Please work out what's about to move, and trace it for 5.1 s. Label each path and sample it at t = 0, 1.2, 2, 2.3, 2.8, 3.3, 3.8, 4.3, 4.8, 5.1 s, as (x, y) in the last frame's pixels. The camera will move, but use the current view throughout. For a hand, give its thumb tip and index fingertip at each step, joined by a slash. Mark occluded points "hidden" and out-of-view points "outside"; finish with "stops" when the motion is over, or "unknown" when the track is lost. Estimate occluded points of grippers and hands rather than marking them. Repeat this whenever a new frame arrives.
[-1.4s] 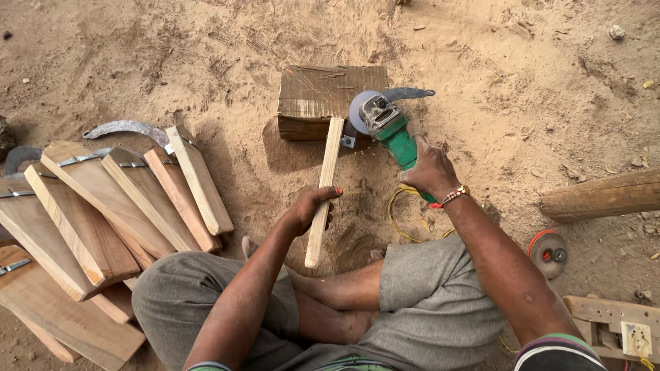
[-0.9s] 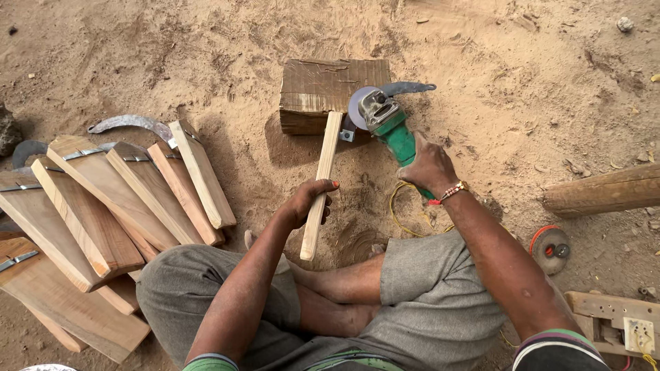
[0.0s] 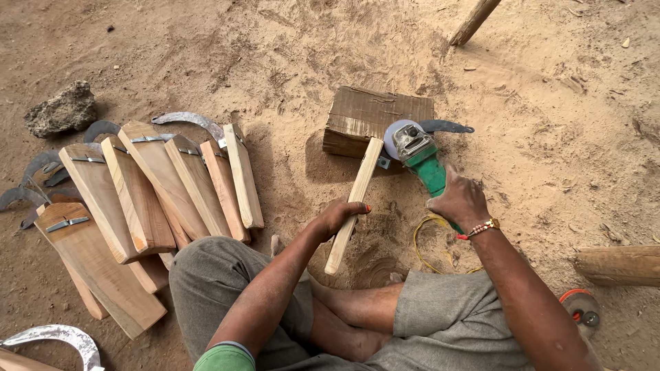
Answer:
green angle grinder: (424, 165) (424, 156) (432, 155) (425, 156) (417, 150) (434, 147) (428, 158) (412, 162) (432, 160) (440, 163)
wooden cutter board with curved blade: (357, 196) (359, 199) (355, 199) (354, 205) (360, 210) (377, 215) (369, 228) (347, 234) (354, 228) (354, 228)
left hand: (370, 207)/(362, 207) (371, 209)/(363, 209) (364, 207)/(358, 212) (363, 210)/(357, 216) (372, 208)/(368, 213) (402, 204)/(396, 211) (386, 227)/(381, 237) (358, 246)/(350, 254) (419, 189)/(408, 185) (441, 171)/(442, 182)
right hand: (437, 199)/(446, 167) (441, 191)/(449, 165) (435, 197)/(449, 171) (427, 200)/(440, 173) (421, 189)/(436, 159) (420, 178)/(442, 160) (426, 189)/(444, 159) (415, 195)/(434, 165) (425, 192)/(453, 166) (431, 198)/(460, 166)

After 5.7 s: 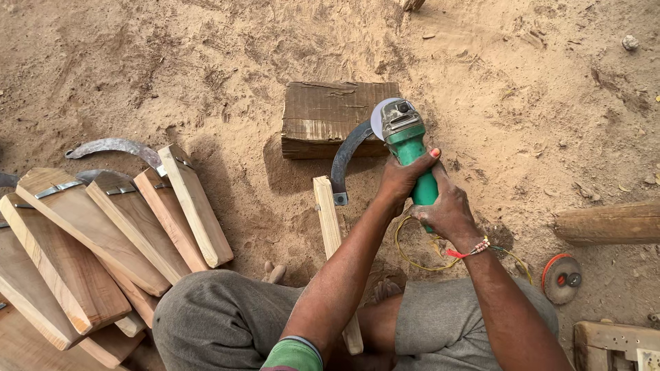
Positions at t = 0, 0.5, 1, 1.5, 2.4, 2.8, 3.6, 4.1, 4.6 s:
green angle grinder: (410, 153) (416, 154) (407, 154) (395, 160) (397, 139) (389, 138) (376, 146) (382, 145) (371, 139)
left hand: (436, 154)/(427, 155) (441, 156)/(436, 161) (431, 155)/(425, 155) (418, 161)/(412, 160) (414, 133)/(413, 138) (410, 128)/(411, 139) (401, 136)/(401, 140) (404, 140)/(404, 140) (394, 131)/(395, 135)
right hand: (413, 206)/(431, 154) (417, 206)/(435, 160) (419, 207)/(426, 156) (416, 206)/(414, 161) (403, 196)/(417, 141) (395, 192)/(409, 136) (401, 196)/(406, 138) (408, 194)/(412, 138) (396, 187)/(402, 138)

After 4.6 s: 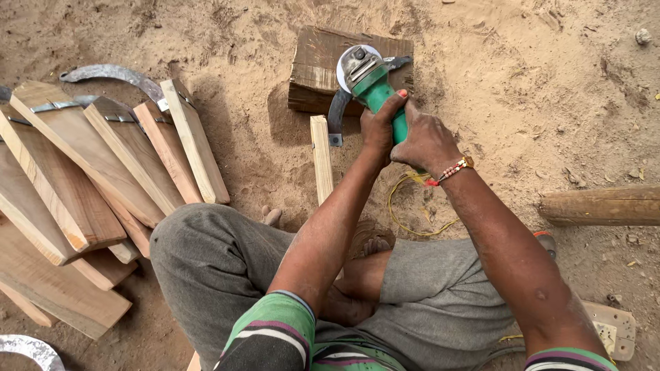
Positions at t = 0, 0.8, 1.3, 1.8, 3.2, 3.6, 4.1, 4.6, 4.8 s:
green angle grinder: (379, 98) (401, 91) (419, 105) (533, 120) (479, 114) (450, 119) (430, 123) (436, 122) (439, 130)
wooden cutter board with curved blade: (325, 188) (325, 188) (325, 188) (325, 188) (341, 168) (322, 169) (350, 218) (355, 222) (358, 223)
left hand: (405, 91)/(405, 97) (425, 80)/(421, 89) (450, 112)/(436, 103) (481, 177)/(454, 137) (348, 173)/(350, 167) (328, 210)/(309, 172) (369, 269)/(333, 220) (384, 280)/(339, 223) (388, 282)/(341, 224)
right hand: (398, 150)/(410, 101) (400, 140)/(429, 90) (420, 158)/(441, 111) (486, 152)/(504, 129) (440, 151)/(460, 122) (429, 154)/(443, 129) (419, 159)/(444, 116) (421, 159)/(445, 126) (426, 164)/(448, 133)

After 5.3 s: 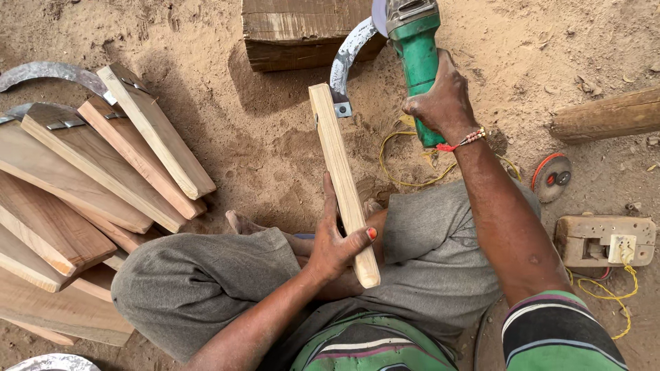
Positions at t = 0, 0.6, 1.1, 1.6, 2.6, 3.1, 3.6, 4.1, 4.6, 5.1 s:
green angle grinder: (418, 57) (397, 59) (391, 53) (384, 71) (393, 45) (380, 42) (394, 42) (378, 50) (353, 80) (395, 56)
wooden cutter board with curved blade: (341, 175) (314, 147) (306, 143) (301, 140) (311, 138) (312, 137) (310, 138) (308, 167) (314, 171) (325, 174)
left hand: (372, 234)/(326, 175) (330, 202)/(319, 162) (317, 194)/(314, 171) (307, 193)/(304, 166) (328, 198)/(292, 139) (329, 198)/(294, 140) (327, 199)/(293, 143) (328, 224)/(293, 172) (336, 226)/(297, 175) (352, 214)/(309, 180)
right hand: (407, 105)/(429, 57) (393, 112)/(408, 61) (391, 102)/(404, 63) (389, 117)/(401, 67) (397, 99)/(410, 51) (394, 88)/(403, 41) (400, 91)/(415, 37) (388, 98)/(401, 49) (379, 125)/(388, 64) (406, 102)/(421, 48)

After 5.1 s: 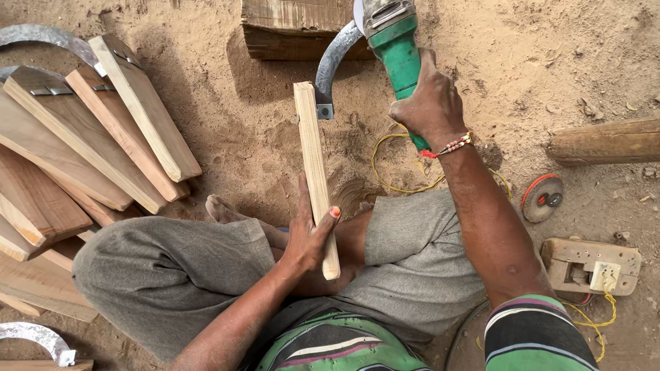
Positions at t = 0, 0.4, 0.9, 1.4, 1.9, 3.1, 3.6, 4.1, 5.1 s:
green angle grinder: (399, 58) (418, 47) (430, 41) (406, 55) (402, 48) (375, 69) (373, 75) (379, 65) (367, 76)
wooden cutter board with curved blade: (316, 170) (333, 176) (341, 176) (340, 175) (319, 155) (301, 157) (312, 171) (318, 184) (301, 184)
left hand: (338, 213)/(299, 174) (356, 216)/(316, 176) (367, 212)/(328, 176) (356, 203)/(325, 170) (324, 183)/(327, 190) (299, 181)/(318, 205) (312, 193)/(339, 219) (315, 203)/(352, 231) (298, 205)/(325, 228)
right hand: (406, 105)/(426, 52) (414, 93)/(440, 46) (414, 93)/(440, 52) (403, 99)/(424, 51) (394, 103)/(415, 61) (380, 116)/(394, 76) (377, 121)/(392, 79) (378, 111)/(396, 70) (371, 127)/(385, 83)

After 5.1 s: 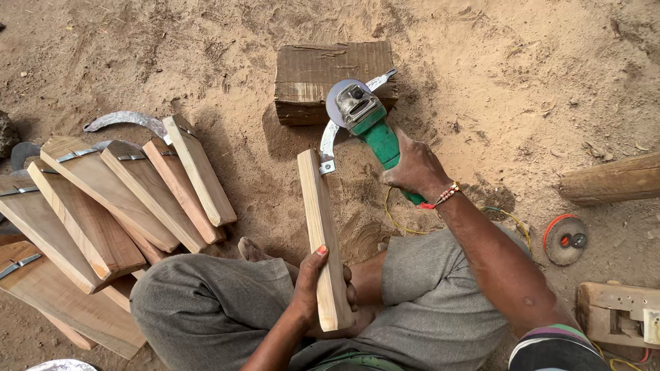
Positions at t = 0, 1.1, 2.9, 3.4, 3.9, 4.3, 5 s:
green angle grinder: (377, 135) (383, 133) (369, 115) (406, 115) (437, 113) (410, 108) (392, 96)
wooden cutter board with curved blade: (322, 229) (337, 230) (246, 54) (259, 87) (268, 111) (274, 126) (295, 128)
left hand: (319, 247)/(345, 271) (332, 244)/(368, 272) (196, 9)/(192, 5) unknown
right hand: (383, 178)/(393, 140) (389, 168)/(403, 134) (368, 150)/(365, 119) (401, 146)/(402, 124) (422, 138)/(430, 118) (402, 143)/(413, 116) (395, 133)/(407, 91)

